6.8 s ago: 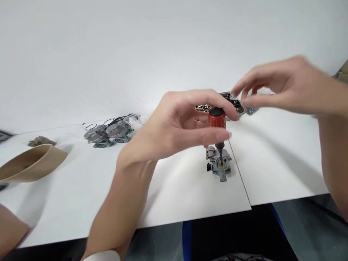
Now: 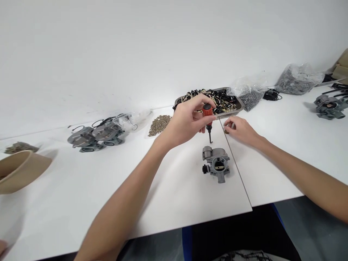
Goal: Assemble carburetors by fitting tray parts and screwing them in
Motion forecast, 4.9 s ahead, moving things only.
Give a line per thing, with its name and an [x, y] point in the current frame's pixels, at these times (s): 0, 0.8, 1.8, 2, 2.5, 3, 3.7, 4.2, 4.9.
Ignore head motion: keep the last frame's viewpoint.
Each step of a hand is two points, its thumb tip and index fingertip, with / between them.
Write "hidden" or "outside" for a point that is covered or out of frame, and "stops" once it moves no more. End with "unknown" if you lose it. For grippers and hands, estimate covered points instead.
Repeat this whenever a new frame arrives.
red-handled screwdriver: [208, 121] [205, 114] [196, 100] [194, 98] [187, 99] [191, 113] [211, 125] [209, 133] [210, 135]
small brass disc: [226, 131] hidden hidden hidden hidden [216, 131] stops
tiny screw: [212, 142] [214, 140] [218, 132] [218, 130] [212, 142] hidden hidden hidden hidden
left hand: [213, 118]/[214, 110] [211, 109]/[209, 100] [205, 95]/[197, 80] [203, 90]/[191, 78] [196, 90]/[191, 70] [203, 107]/[205, 82] [222, 120]/[230, 100] [224, 122]/[238, 97] [230, 141]/[238, 115]
right hand: [226, 127]/[226, 128] [213, 143]/[214, 141] [217, 133]/[217, 133] [217, 133]/[218, 132] [215, 145]/[214, 142] [217, 184]/[201, 168] [217, 185]/[202, 167] stops

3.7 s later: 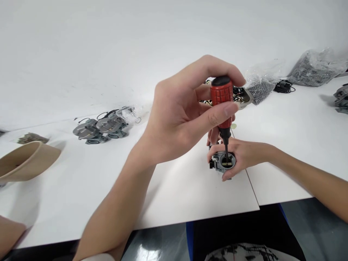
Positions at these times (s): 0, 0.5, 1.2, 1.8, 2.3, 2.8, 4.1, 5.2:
red-handled screwdriver: [224, 117] [225, 127] [226, 129] [236, 128] [228, 120] [231, 123] [230, 124] [220, 115]
grey metal carburetor: [223, 160] [223, 160] [223, 160] [224, 167] [224, 167] [224, 167] [231, 159] [222, 150]

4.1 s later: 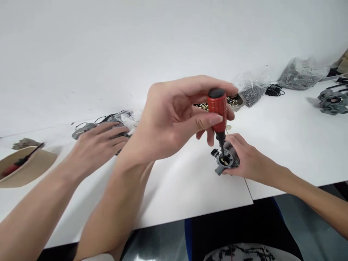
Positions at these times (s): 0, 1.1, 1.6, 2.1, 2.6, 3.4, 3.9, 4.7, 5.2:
red-handled screwdriver: [219, 122] [211, 116] [211, 114] [212, 115] [214, 118] [190, 132] stops
grey metal carburetor: [226, 157] [218, 149] [218, 150] [217, 150] [218, 149] [231, 181] [232, 199] hidden outside
left hand: [226, 118]/[241, 94] [217, 111]/[230, 90] [216, 102]/[228, 86] [217, 105]/[229, 82] [220, 109]/[232, 86] [179, 128]/[174, 128] stops
right hand: [222, 172]/[218, 140] [221, 165]/[207, 139] [221, 165]/[207, 140] [220, 165]/[207, 140] [221, 165]/[207, 140] [220, 155]/[221, 156] [222, 151]/[223, 158] [250, 155]/[238, 148] outside

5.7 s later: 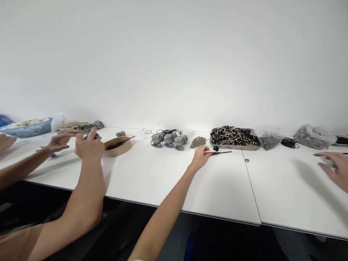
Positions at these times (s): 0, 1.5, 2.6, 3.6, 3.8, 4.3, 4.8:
grey metal carburetor: [180, 141] [238, 173] [234, 169] stops
left hand: [209, 152]/[208, 150] [234, 171]/[233, 165] [224, 163]/[226, 160] [220, 148]/[217, 149] stops
right hand: [303, 162]/[302, 157] [258, 157]/[254, 156] [239, 136]/[237, 134] [239, 140]/[238, 140] [241, 144]/[242, 143] [241, 143]/[240, 142] [237, 144]/[239, 143]

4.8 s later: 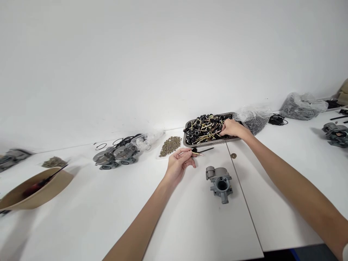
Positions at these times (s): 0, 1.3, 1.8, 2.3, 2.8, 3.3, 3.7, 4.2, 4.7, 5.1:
grey metal carburetor: [220, 183] [220, 183] [220, 183] [220, 183] [220, 177] [220, 174] [222, 171] stops
brass shaft with black lever: [194, 153] [188, 147] [189, 149] [192, 151] [201, 164] [204, 165] [206, 163] [216, 167] [216, 168] [215, 170]
left hand: [195, 151]/[191, 151] [188, 148]/[184, 147] [191, 149]/[188, 144] [197, 153]/[191, 152] [204, 155]/[195, 160] [205, 156]/[197, 162] [206, 158]/[197, 163] [211, 165]/[210, 166] [215, 169]/[210, 168] [215, 167]/[210, 170]
right hand: [221, 136]/[223, 134] [201, 153]/[196, 149] [192, 153]/[193, 146] [193, 158]/[197, 154] [213, 161]/[211, 163] [214, 159]/[212, 160] [217, 155]/[214, 157] [219, 154]/[216, 154] [220, 155]/[217, 154] [218, 157]/[215, 155]

